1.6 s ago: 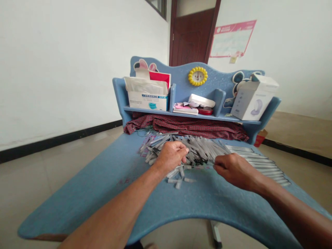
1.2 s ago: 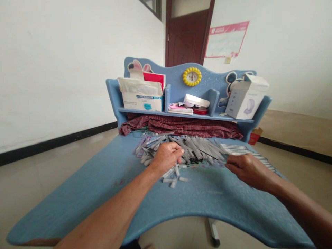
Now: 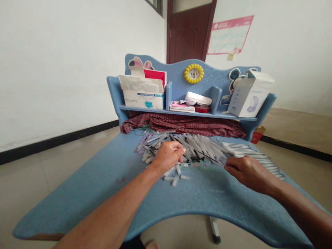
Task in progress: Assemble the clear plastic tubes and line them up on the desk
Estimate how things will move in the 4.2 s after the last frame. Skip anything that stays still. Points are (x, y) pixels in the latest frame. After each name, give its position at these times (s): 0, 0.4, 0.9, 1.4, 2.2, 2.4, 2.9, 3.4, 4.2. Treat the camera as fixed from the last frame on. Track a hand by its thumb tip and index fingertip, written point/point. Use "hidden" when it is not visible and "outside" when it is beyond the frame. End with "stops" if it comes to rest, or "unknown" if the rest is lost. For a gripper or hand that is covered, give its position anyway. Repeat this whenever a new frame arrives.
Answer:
clear plastic pen tube: hidden hidden hidden hidden (185, 132) (177, 132) (176, 141) (166, 135) (169, 134)
thin black pen refill: (215, 160) (208, 159) hidden hidden hidden (194, 150) (193, 152) hidden hidden
left hand: (185, 151)/(186, 155) (185, 150)/(185, 155) (185, 150)/(185, 154) (185, 150)/(185, 154) (179, 141)/(179, 145) (174, 133)/(175, 138) (183, 141)/(183, 145) (174, 133)/(175, 137) (171, 132)/(173, 136)
right hand: (227, 166)/(232, 175) (217, 163)/(221, 171) (211, 161)/(212, 168) (207, 160)/(209, 166) (202, 153)/(203, 160) (204, 159)/(205, 167) (202, 159)/(206, 168) (181, 139)/(190, 149) (191, 162)/(189, 165)

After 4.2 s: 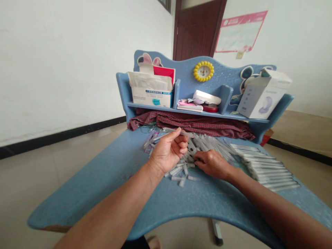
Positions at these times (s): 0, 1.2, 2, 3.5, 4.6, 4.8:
clear plastic pen tube: (179, 132) (188, 141) stops
left hand: (180, 130)/(183, 134) (192, 141)/(191, 144) (195, 143)/(193, 148) (193, 142)/(192, 147) (197, 143)/(195, 146) (198, 144)/(196, 145)
right hand: (198, 162)/(197, 165) (200, 156)/(204, 152) (201, 158)/(204, 153) (201, 152)/(200, 159) (203, 151)/(202, 162) (206, 151)/(204, 161)

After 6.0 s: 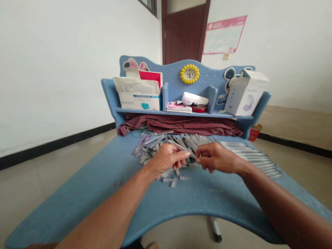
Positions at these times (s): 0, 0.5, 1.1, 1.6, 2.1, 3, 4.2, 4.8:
clear plastic pen tube: (184, 149) (211, 181) (209, 181) (209, 178) (210, 162) (200, 162) (208, 164) (241, 147)
short clear pen cap: hidden hidden hidden (191, 176) (199, 171) (197, 172) (203, 167) hidden
left hand: (191, 156)/(188, 161) (181, 182)/(187, 178) (183, 180)/(186, 181) (189, 180)/(191, 181) (197, 177)/(199, 179) (194, 180)/(194, 182) (196, 170)/(193, 174) (193, 165)/(190, 171)
right hand: (196, 162)/(199, 163) (232, 189)/(234, 193) (228, 189)/(230, 194) (228, 183)/(230, 190) (209, 155)/(211, 158) (199, 157)/(201, 161) (219, 159)/(220, 164) (251, 148)/(245, 147)

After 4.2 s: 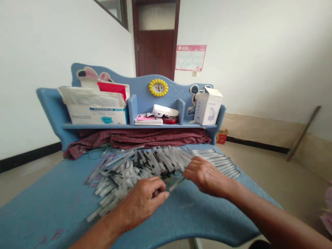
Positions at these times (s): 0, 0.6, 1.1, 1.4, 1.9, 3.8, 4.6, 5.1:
clear plastic pen tube: (179, 182) (210, 157) hidden hidden hidden hidden hidden hidden
clear plastic pen tube: hidden hidden hidden hidden hidden (186, 145) (136, 159) (134, 161)
left hand: (165, 193)/(164, 199) (162, 188)/(160, 195) (160, 184)/(159, 192) (160, 184)/(159, 193) (160, 185)/(158, 193) (156, 179)/(155, 187) (142, 161)/(141, 165) (141, 162)/(140, 166)
right hand: (189, 175)/(191, 180) (218, 157)/(214, 156) (205, 155)/(202, 156) (205, 153)/(201, 154) (222, 159)/(219, 161) (190, 153)/(193, 157) (159, 165)/(165, 169) (165, 170)/(167, 168)

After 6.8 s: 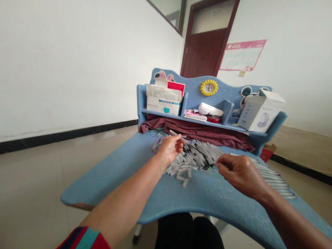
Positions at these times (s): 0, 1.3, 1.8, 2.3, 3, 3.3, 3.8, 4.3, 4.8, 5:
clear plastic pen tube: (179, 137) (187, 140) (186, 140) (189, 142) (190, 144) stops
left hand: (182, 136)/(182, 139) (188, 138)/(189, 142) (188, 139)/(189, 142) (190, 141)/(190, 144) (195, 144)/(194, 147) stops
right hand: (218, 165)/(220, 174) (208, 168)/(207, 170) (209, 169)/(208, 171) (201, 160)/(201, 159) (201, 158)/(201, 158) (201, 158)/(203, 158) (203, 161)/(203, 158) (204, 156)/(203, 165) (203, 155)/(203, 165) (202, 158)/(204, 161)

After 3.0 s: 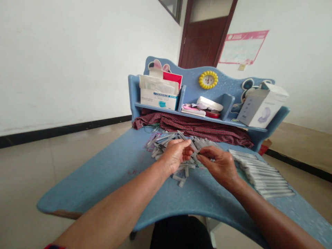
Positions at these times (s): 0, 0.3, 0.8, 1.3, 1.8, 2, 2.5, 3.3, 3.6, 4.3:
clear plastic pen tube: (188, 142) (189, 141) (190, 141) (191, 140) (190, 141) (190, 141) (191, 141) (192, 139) stops
left hand: (192, 142)/(192, 145) (194, 142)/(193, 145) (196, 144)/(194, 147) (196, 143)/(196, 146) (195, 143)/(195, 147) (194, 143)/(194, 147) (195, 144)/(194, 147) (198, 143)/(198, 145) (200, 143)/(199, 146) (201, 143)/(201, 146)
right hand: (199, 156)/(199, 156) (199, 157)/(201, 157) (201, 160)/(202, 156) (203, 155)/(201, 164) (202, 153)/(201, 164) (200, 157)/(202, 160) (202, 153)/(203, 162) (207, 152)/(205, 161) (206, 154)/(206, 162) (208, 155)/(205, 163)

